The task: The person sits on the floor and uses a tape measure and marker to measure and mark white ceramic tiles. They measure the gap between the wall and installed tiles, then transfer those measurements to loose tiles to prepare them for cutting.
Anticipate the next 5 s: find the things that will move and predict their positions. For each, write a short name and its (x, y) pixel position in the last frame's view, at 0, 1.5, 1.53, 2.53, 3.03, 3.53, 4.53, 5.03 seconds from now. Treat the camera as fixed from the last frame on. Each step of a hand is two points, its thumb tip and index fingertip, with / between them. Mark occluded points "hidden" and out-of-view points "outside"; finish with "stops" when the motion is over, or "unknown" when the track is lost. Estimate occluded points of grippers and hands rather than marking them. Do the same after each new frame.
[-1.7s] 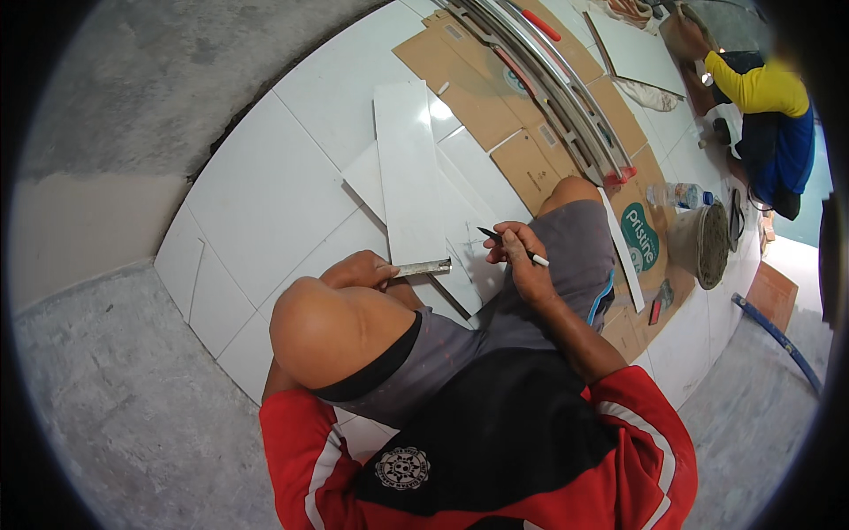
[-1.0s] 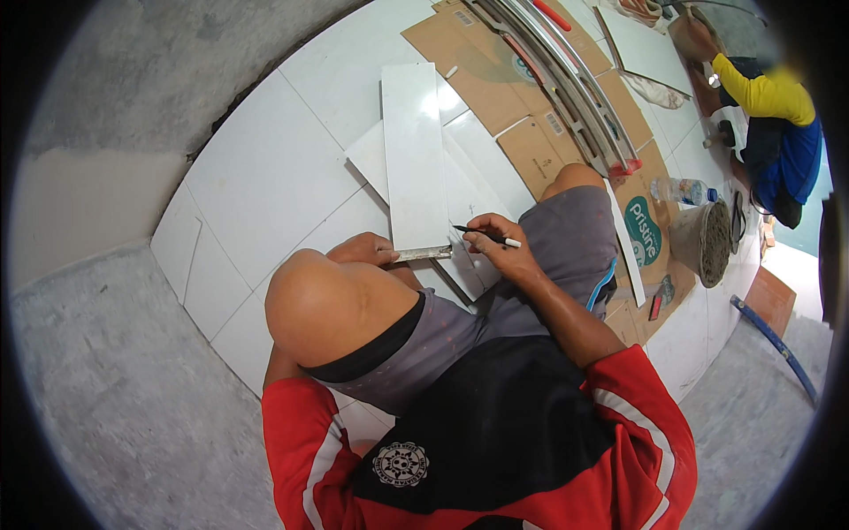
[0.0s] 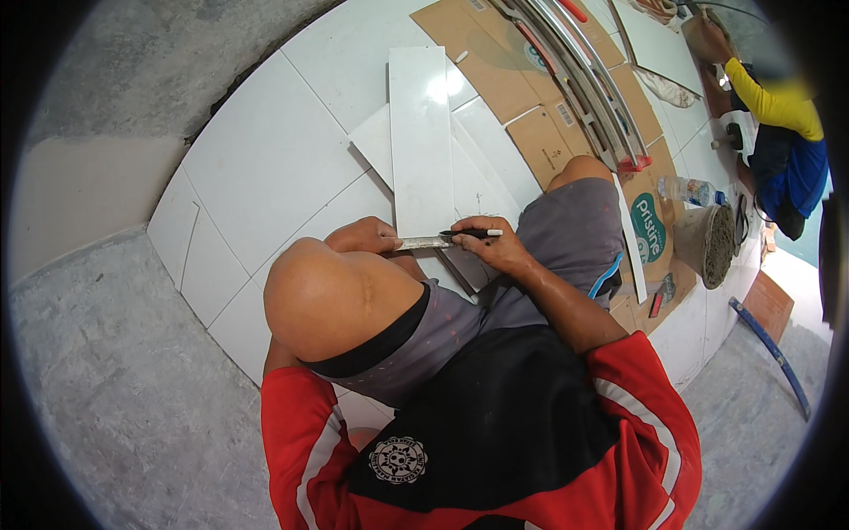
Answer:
black marker pen: (471, 233) (468, 235) (468, 233) (487, 211) (515, 193) (524, 188) (546, 142) (552, 137)
white marker cap: (462, 56) (462, 56) (462, 56) (462, 56) (462, 56) (462, 56) (462, 56) (511, 72)
red and black tape measure: (389, 244) (388, 247) (388, 245) (391, 245) (352, 227) hidden hidden hidden
left hand: (399, 241)/(396, 250) (399, 247)/(396, 257) (400, 246)/(395, 256) (404, 250)/(395, 262) (370, 233)/(366, 238) (346, 246)/(332, 248) (445, 56)/(444, 52) (465, 63)/(462, 60)
right hand: (457, 241)/(453, 233) (454, 243)/(451, 237) (455, 242)/(451, 236) (472, 213)/(469, 205) (501, 187)/(497, 180) (519, 182)/(512, 180) (538, 135)/(535, 138) (550, 133)/(539, 124)

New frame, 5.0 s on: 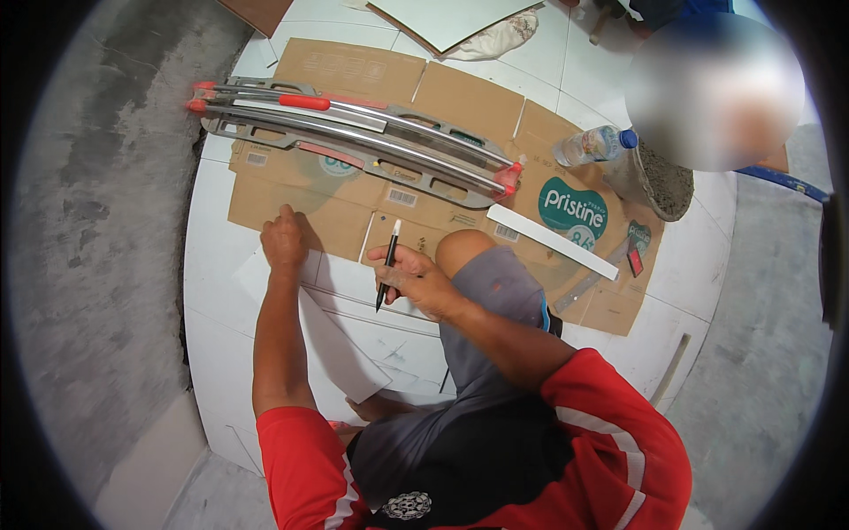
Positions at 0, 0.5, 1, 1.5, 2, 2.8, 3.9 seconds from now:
black marker pen: (387, 266) (446, 296) (470, 352) (498, 353) (549, 309) hidden hidden
white marker cap: (313, 240) (365, 266) (441, 350) (471, 346) hidden hidden hidden
narrow white tile strip: (553, 241) (553, 241) (553, 241) (553, 241) (553, 241) (551, 259) (588, 285)
left hand: (296, 222)/(292, 221) (359, 274)/(363, 256) (422, 346)/(427, 327) (438, 348)/(436, 317) (334, 351)/(317, 317) (240, 321)/(224, 309) (250, 323)/(235, 313)
right hand: (379, 273)/(371, 259) (455, 291)/(436, 266) (488, 340)/(477, 326) (511, 346)/(504, 335) (548, 304)/(555, 293) (576, 288)/(587, 279) (580, 298)/(589, 290)

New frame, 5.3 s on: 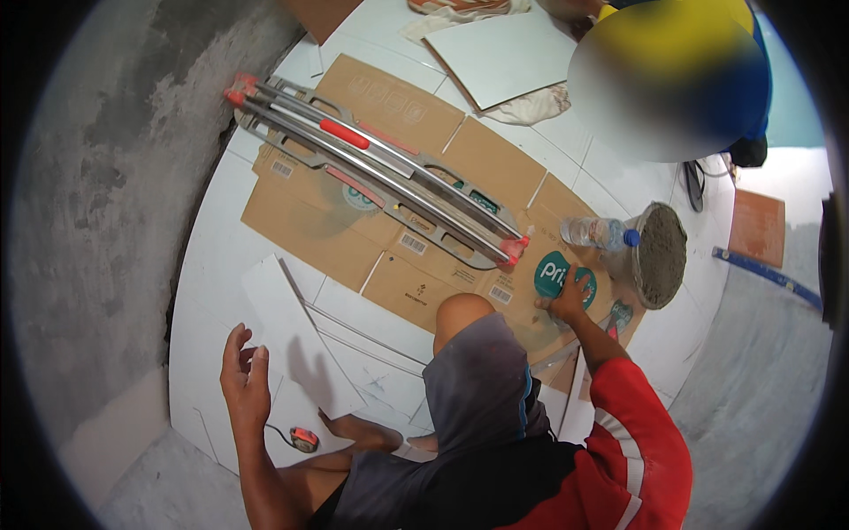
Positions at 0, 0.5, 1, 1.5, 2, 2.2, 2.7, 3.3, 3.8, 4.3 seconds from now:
wide rectangular white tile: (296, 344) (296, 344) (296, 344) (296, 344) (299, 343) (302, 345) (246, 368) (254, 421) (244, 413) (225, 419)
narrow white tile strip: (338, 131) (338, 131) (338, 131) (338, 131) (338, 131) (338, 131) (352, 140) (352, 114) (421, 111) (444, 129)
left hand: (259, 351)/(240, 327) (287, 377)/(271, 362) (277, 383)/(258, 380) (338, 356)/(290, 369) (323, 359)/(296, 377) (312, 359)/(297, 377) (258, 385)/(261, 387) (271, 438)/(275, 440) (261, 433)/(268, 433) (238, 433)/(248, 429)
right hand: (534, 305)/(577, 263) (540, 308)/(580, 264) (540, 297)/(574, 261) (565, 281)/(564, 285) (513, 239)/(511, 223) (488, 205)/(485, 194) (391, 164)/(396, 137) (409, 147)/(410, 127) (482, 167)/(485, 151) (501, 186)/(506, 169)

